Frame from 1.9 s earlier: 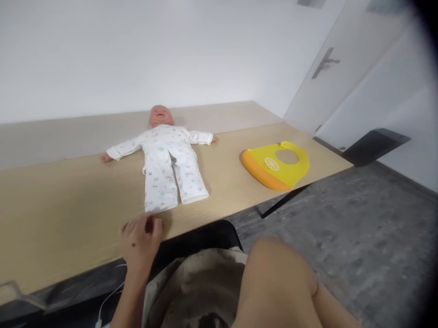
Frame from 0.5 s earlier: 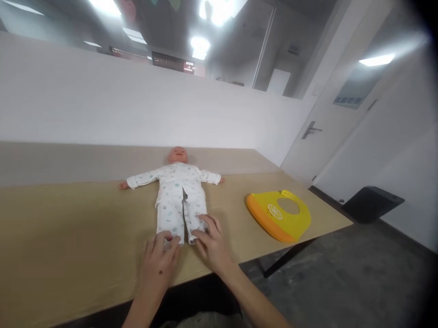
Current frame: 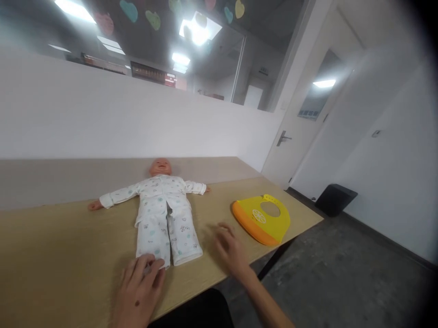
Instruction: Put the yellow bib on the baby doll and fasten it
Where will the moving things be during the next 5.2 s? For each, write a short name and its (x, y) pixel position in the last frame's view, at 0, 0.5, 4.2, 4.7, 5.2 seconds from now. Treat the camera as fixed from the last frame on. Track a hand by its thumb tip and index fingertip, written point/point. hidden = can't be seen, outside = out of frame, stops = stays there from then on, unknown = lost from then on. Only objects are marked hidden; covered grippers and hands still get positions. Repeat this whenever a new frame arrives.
yellow bib with orange pocket: (261, 219) (260, 218) hidden (176, 268) (173, 207)
left hand: (160, 266)/(164, 264) (160, 266)/(162, 263) (163, 248)/(165, 247) unknown
right hand: (219, 239)/(214, 230) (244, 227)/(243, 223) unknown

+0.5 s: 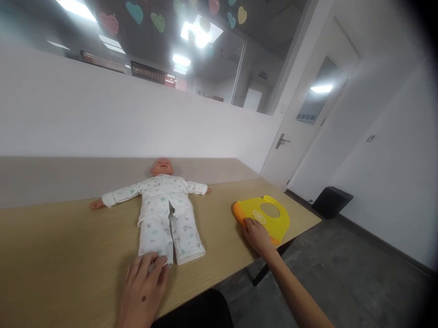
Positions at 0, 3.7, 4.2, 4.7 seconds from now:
yellow bib with orange pocket: (261, 219) hidden (194, 259) (186, 203)
left hand: (164, 264)/(166, 261) (168, 246)/(170, 245) unknown

